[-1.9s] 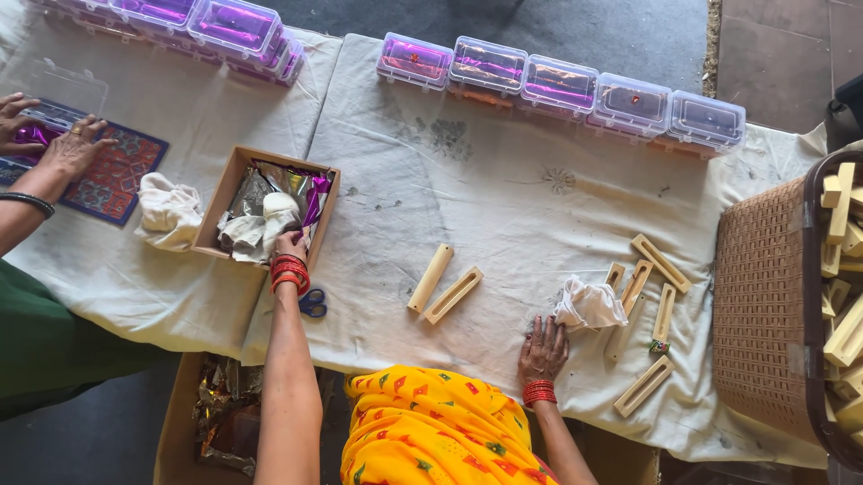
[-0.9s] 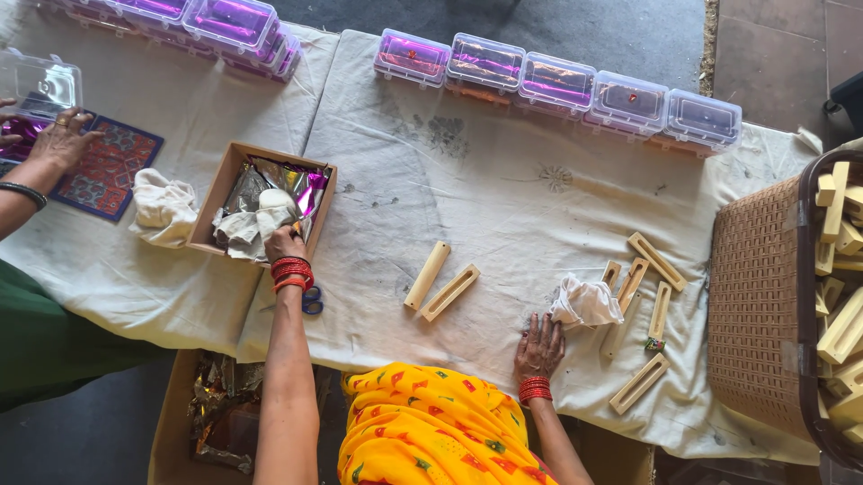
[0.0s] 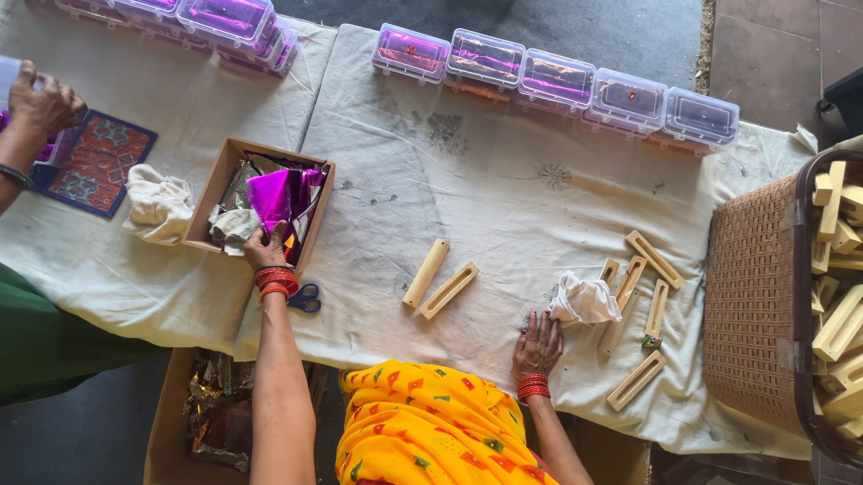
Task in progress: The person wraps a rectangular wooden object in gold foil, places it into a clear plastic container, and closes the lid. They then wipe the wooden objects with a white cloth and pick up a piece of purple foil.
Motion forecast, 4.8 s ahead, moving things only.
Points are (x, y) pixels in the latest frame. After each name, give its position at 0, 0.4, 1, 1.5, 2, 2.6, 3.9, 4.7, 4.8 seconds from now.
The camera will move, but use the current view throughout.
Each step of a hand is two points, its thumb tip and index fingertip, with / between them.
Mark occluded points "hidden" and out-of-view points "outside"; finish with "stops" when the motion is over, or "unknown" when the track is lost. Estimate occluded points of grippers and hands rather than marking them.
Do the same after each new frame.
purple and silver foil sheet: (279, 198) (283, 195) (286, 197) (287, 192) (291, 192) (294, 191) (287, 221) (290, 213) (288, 210)
slotted wooden block: (426, 272) (426, 272) (426, 272) (424, 271) (450, 268) (456, 280) (464, 269) stops
slotted wooden block: (449, 290) (449, 290) (449, 290) (459, 283) (495, 254) stops
white cloth rag: (235, 228) (235, 228) (239, 224) (232, 221) (238, 219) (244, 214) (235, 212) (220, 193) (221, 188)
left hand: (285, 219)/(276, 231) (272, 222)/(268, 222) (301, 210)/(274, 220) (266, 196)/(265, 217) (279, 208)/(271, 207) (293, 211)/(276, 219) (349, 232)/(326, 207) (248, 206)/(249, 195) (241, 200)/(237, 175)
right hand: (525, 331)/(534, 309) (525, 330)/(533, 308) (456, 314)/(463, 281) (418, 324)/(406, 282) (455, 285)/(445, 259) (459, 289)/(455, 268) (394, 259)/(386, 233) (300, 225)/(295, 202) (301, 225)/(292, 199)

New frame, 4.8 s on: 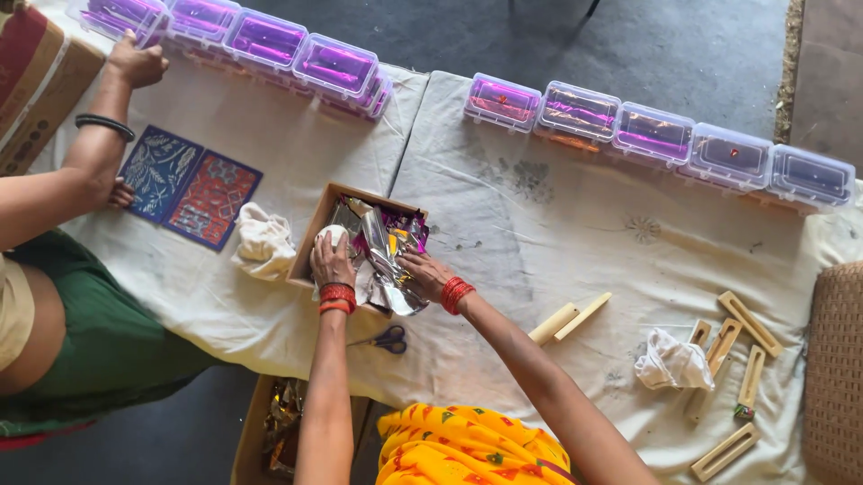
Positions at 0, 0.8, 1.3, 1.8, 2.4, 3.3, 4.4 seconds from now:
purple and silver foil sheet: (388, 267) (390, 262) (399, 269) (443, 339) (529, 321) (547, 360) (557, 336)
slotted wooden block: (552, 325) (552, 325) (552, 325) (552, 325) (552, 325) (569, 319) (649, 348)
slotted wooden block: (583, 315) (583, 315) (583, 315) (583, 315) (583, 315) (599, 315) (683, 334)
white cloth rag: (330, 245) (340, 253) (366, 254) (357, 261) (366, 270) stops
left hand: (345, 255)/(344, 232) (336, 237)/(315, 225) (385, 249)/(386, 237) (392, 256)/(398, 244) (470, 298)/(469, 297) (543, 323)/(558, 308) (534, 302)/(530, 285)
right hand: (403, 284)/(395, 258) (406, 281)/(395, 264) (411, 287)/(407, 294) (477, 362)/(468, 361) (550, 328)/(560, 307) (564, 344)/(550, 330) (601, 318)/(599, 321)

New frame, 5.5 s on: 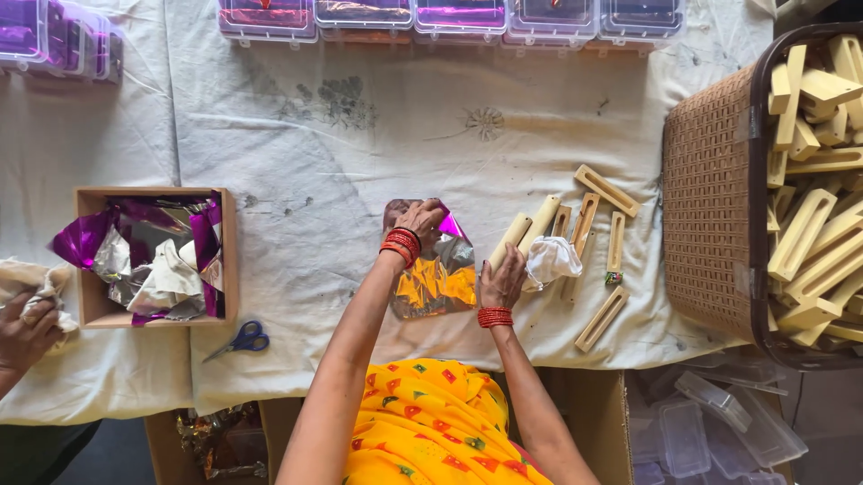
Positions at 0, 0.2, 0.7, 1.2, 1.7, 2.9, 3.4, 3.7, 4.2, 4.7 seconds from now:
slotted wooden block: (508, 242) (504, 242) (450, 235) (451, 209) (429, 214) (432, 222) stops
slotted wooden block: (539, 225) (539, 225) (539, 225) (539, 225) (539, 225) (539, 225) (555, 224) (550, 228) (470, 226) (443, 215)
left hand: (436, 233)/(440, 213) (427, 234)/(443, 208) (422, 241)/(441, 209) (423, 223)/(443, 199) (418, 226)/(420, 177) (415, 297)/(433, 279) (412, 300)/(431, 279) (412, 293)/(430, 276) (418, 291)/(427, 276) (437, 296)/(445, 295)
right hand: (487, 261)/(511, 243) (489, 264)/(511, 236) (446, 254)/(445, 226) (448, 227)/(457, 207) (448, 233)/(443, 217) (456, 228)/(450, 205) (513, 232)/(541, 211) (536, 245)/(556, 238) (473, 245)/(482, 231) (449, 237)/(448, 221)

